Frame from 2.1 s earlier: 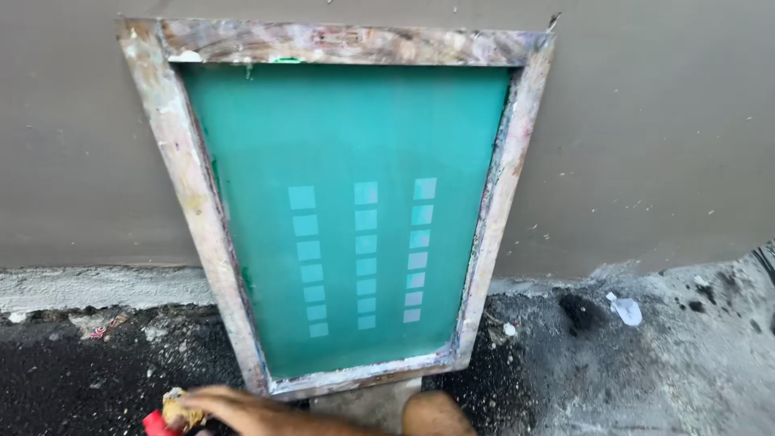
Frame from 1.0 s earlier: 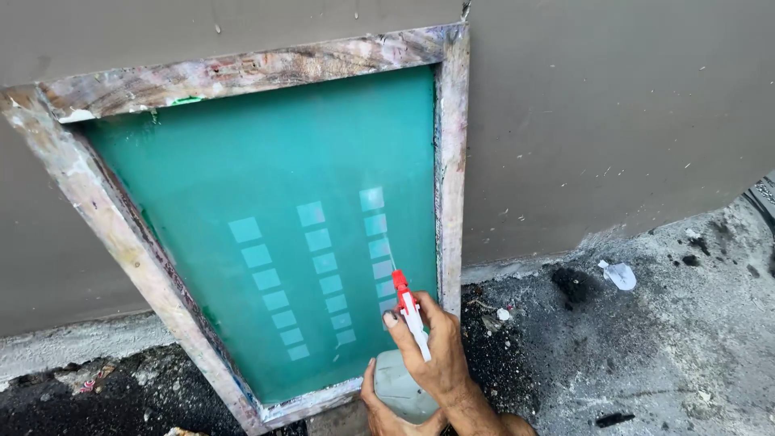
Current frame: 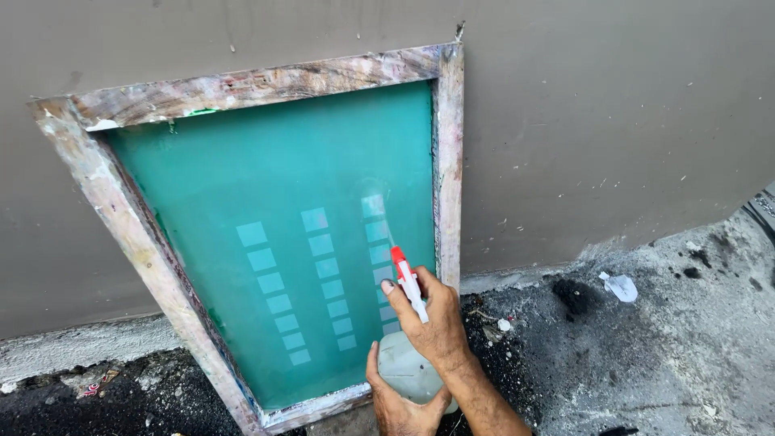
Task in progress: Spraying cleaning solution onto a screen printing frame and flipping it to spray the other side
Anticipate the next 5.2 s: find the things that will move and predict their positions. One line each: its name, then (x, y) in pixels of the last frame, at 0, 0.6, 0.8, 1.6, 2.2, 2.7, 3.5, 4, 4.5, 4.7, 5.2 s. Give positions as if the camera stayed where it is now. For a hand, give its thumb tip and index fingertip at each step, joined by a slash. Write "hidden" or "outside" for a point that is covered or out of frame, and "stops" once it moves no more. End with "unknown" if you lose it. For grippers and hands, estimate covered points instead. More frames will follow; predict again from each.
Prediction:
right hand: (383, 287)/(397, 294) (369, 290)/(381, 283) (372, 286)/(387, 296) (372, 293)/(386, 292) (377, 285)/(397, 292) (388, 284)/(404, 296) (376, 266)/(391, 280) (367, 276)/(388, 295) (369, 265)/(393, 283) (358, 270)/(379, 283) (380, 273)/(392, 282)

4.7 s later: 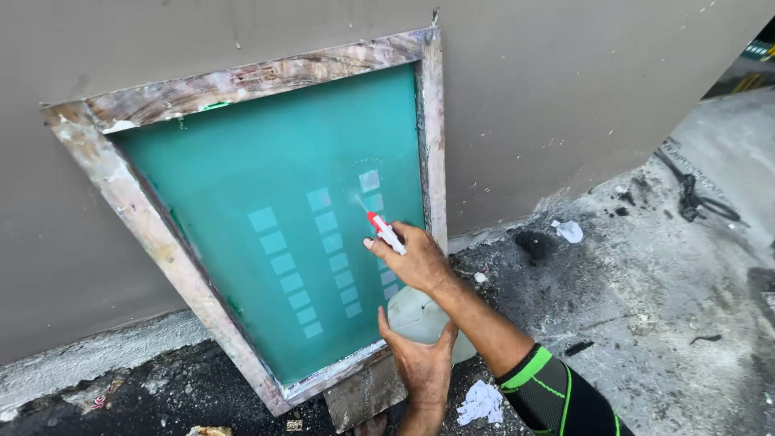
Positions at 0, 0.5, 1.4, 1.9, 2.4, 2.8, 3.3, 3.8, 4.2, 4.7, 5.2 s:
translucent spray bottle with red and white trigger: (418, 308) (422, 306) (426, 293) (427, 290) (426, 290) (428, 298) (429, 297) (432, 298) (423, 300) stops
left hand: (456, 319)/(379, 310) (456, 324)/(380, 307) (455, 307)/(382, 296) (459, 307)/(387, 288) (456, 310)/(386, 289) (457, 316)/(388, 295) (460, 313)/(391, 297) (462, 314)/(394, 296) (456, 313)/(386, 299) stops
right hand: (366, 243)/(384, 252) (387, 243)/(395, 250) (396, 235)/(394, 235) (400, 228)/(404, 229) (399, 230)/(404, 230) (397, 235)/(409, 245) (396, 236)/(409, 247) (399, 237)/(417, 247) (390, 241)/(406, 250) (385, 241)/(399, 250) (382, 242)/(400, 247)

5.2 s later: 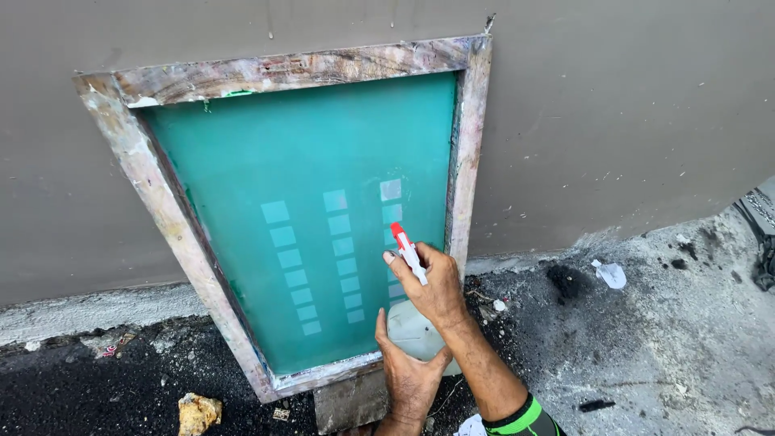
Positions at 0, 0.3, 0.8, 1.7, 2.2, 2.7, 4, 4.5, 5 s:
translucent spray bottle with red and white trigger: (417, 321) (421, 323) (422, 321) (428, 328) (423, 349) (417, 343) stops
left hand: (452, 342)/(381, 311) (454, 342)/(382, 312) (455, 343)/(384, 309) (463, 351)/(393, 313) (457, 367)/(386, 330) (453, 363)/(382, 327) stops
right hand: (387, 257)/(406, 266) (388, 256)/(399, 264) (396, 257)/(404, 262) (404, 261)/(419, 276) (395, 283)/(409, 296) (383, 284)/(398, 233) (396, 270)/(400, 239) stops

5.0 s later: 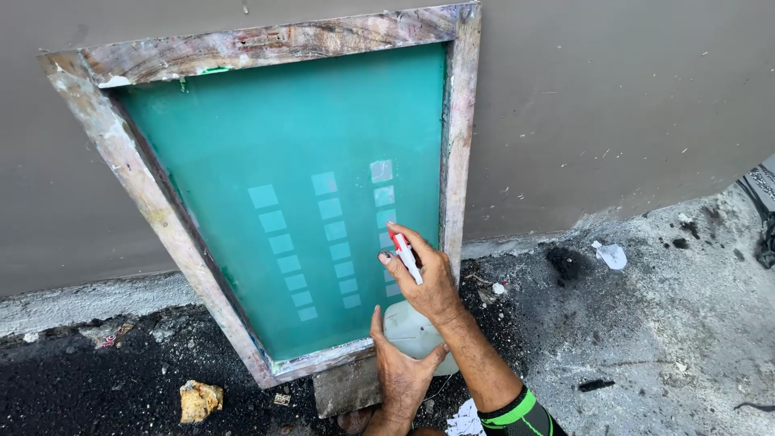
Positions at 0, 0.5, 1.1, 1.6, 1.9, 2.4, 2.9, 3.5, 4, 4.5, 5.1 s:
translucent spray bottle with red and white trigger: (413, 323) (410, 325) (414, 329) (416, 328) (419, 329) (418, 325) (416, 321) (392, 321) (384, 317) (379, 318) (376, 323)
left hand: (445, 343)/(375, 309) (444, 345)/(374, 310) (445, 347)/(376, 314) (445, 350)/(377, 314) (448, 351)/(381, 311) (447, 348)/(380, 308) (445, 344)/(377, 305) (429, 340)/(357, 311) (422, 333)/(348, 302) (418, 335)/(345, 304) (417, 340)/(339, 309)
right hand: (383, 259)/(387, 226) (379, 259)/(381, 229) (381, 264)/(384, 233) (385, 266)/(388, 235) (394, 262)/(399, 232) (397, 260)/(401, 232) (396, 258)/(399, 229) (349, 273)/(351, 230) (339, 260)/(341, 221) (335, 260)/(336, 226) (335, 270)/(356, 222)

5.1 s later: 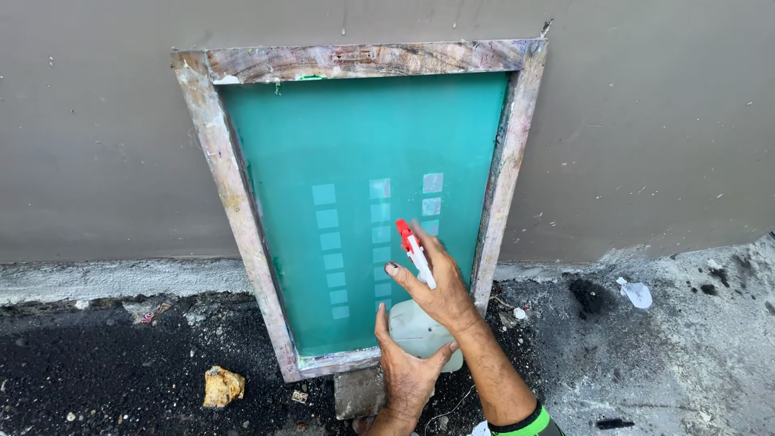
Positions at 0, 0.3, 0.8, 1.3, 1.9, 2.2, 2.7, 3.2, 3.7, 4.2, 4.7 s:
translucent spray bottle with red and white trigger: (420, 322) (403, 332) (397, 336) (387, 335) (380, 334) (377, 335) (377, 337) (381, 337) (385, 343) (385, 347) (378, 345)
left hand: (454, 344)/(380, 307) (442, 345)/(368, 319) (435, 347)/(368, 320) (427, 346)/(358, 318) (421, 345)/(354, 318) (420, 347)/(352, 320) (417, 346)/(349, 319) (420, 349)/(353, 318) (423, 356)/(356, 324) (421, 359)/(354, 329) (417, 359)/(349, 329)
right hand: (392, 266)/(412, 224) (361, 289)/(377, 281) (349, 281)/(374, 283) (335, 280)/(363, 283) (330, 280)/(351, 279) (334, 282)/(358, 285) (335, 283)/(355, 280) (343, 282)/(363, 279) (346, 290)/(365, 284) (346, 294)/(364, 285) (337, 297)/(357, 289)

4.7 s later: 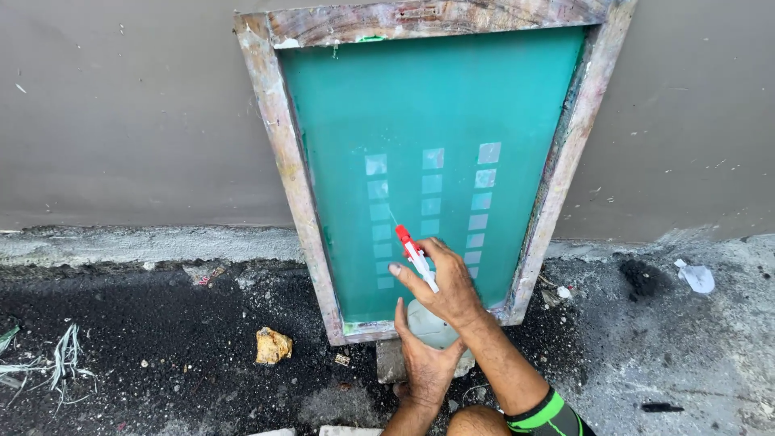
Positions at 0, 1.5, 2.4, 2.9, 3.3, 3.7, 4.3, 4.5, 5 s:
translucent spray bottle with red and white trigger: (431, 317) (436, 331) (448, 334) (464, 338) (471, 337) (470, 330) (468, 321) (468, 322) (480, 323)
left hand: (469, 333)/(400, 300) (470, 347)/(406, 312) (481, 355)/(421, 313) (495, 357)/(434, 313) (501, 356)/(440, 311) (500, 351)/(440, 305) (500, 343)/(437, 297) (499, 341)/(437, 296) (507, 345)/(439, 291)
right hand: (393, 269)/(412, 262) (400, 281)/(417, 278) (425, 277)/(442, 286) (442, 279)/(461, 288) (441, 278)/(460, 286) (447, 271)/(467, 284) (442, 267)/(464, 274) (442, 263)/(465, 277) (449, 266)/(458, 218)

